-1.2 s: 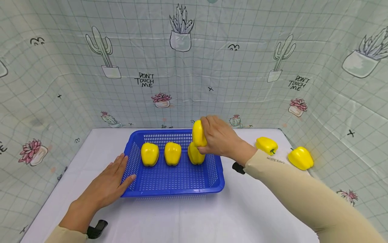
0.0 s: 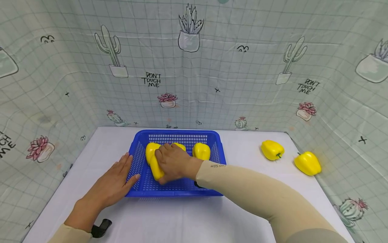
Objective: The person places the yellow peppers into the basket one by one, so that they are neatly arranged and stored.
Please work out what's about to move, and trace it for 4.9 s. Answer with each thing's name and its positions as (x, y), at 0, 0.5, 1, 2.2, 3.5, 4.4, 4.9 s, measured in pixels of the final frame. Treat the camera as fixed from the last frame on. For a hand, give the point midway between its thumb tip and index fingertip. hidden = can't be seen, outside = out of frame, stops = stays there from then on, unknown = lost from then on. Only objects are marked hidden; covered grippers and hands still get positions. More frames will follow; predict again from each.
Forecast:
yellow bell pepper: (157, 167) (154, 174) (151, 176) stops
right hand: (161, 167) (158, 173) (155, 175) (151, 173) (222, 131) (271, 147) (269, 148)

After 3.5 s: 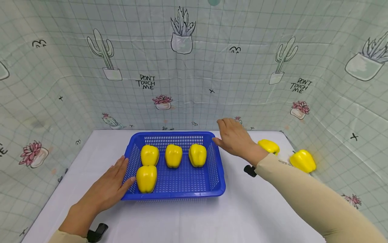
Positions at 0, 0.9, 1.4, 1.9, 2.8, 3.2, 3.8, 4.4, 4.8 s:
yellow bell pepper: (269, 148) (264, 148) (262, 147) (262, 148) (261, 146) (260, 145) (256, 141) (245, 136) (236, 132)
right hand: (218, 131) (266, 146) (265, 147) (261, 145) (262, 146) (262, 145) (257, 141) (247, 136) (237, 131)

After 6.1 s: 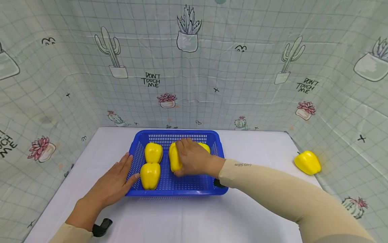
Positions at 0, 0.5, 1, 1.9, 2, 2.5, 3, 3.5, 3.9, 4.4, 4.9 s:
yellow bell pepper: (175, 159) (174, 170) (173, 175) stops
right hand: (178, 160) (176, 170) (175, 175) (173, 173) (173, 171) (177, 160) (194, 143) (239, 132) (267, 144) (298, 157) (310, 158)

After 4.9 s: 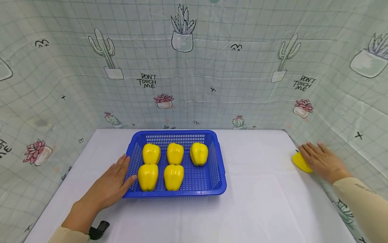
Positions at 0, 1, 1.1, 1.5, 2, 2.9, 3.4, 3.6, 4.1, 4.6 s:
yellow bell pepper: (303, 162) (288, 153) (287, 152) (279, 147) (263, 140) (232, 136) (208, 149) (202, 158) (200, 170) (200, 176)
right hand: (308, 156) (290, 154) (289, 153) (281, 148) (266, 142) (234, 137) (210, 149) (203, 157) (200, 168) (199, 174)

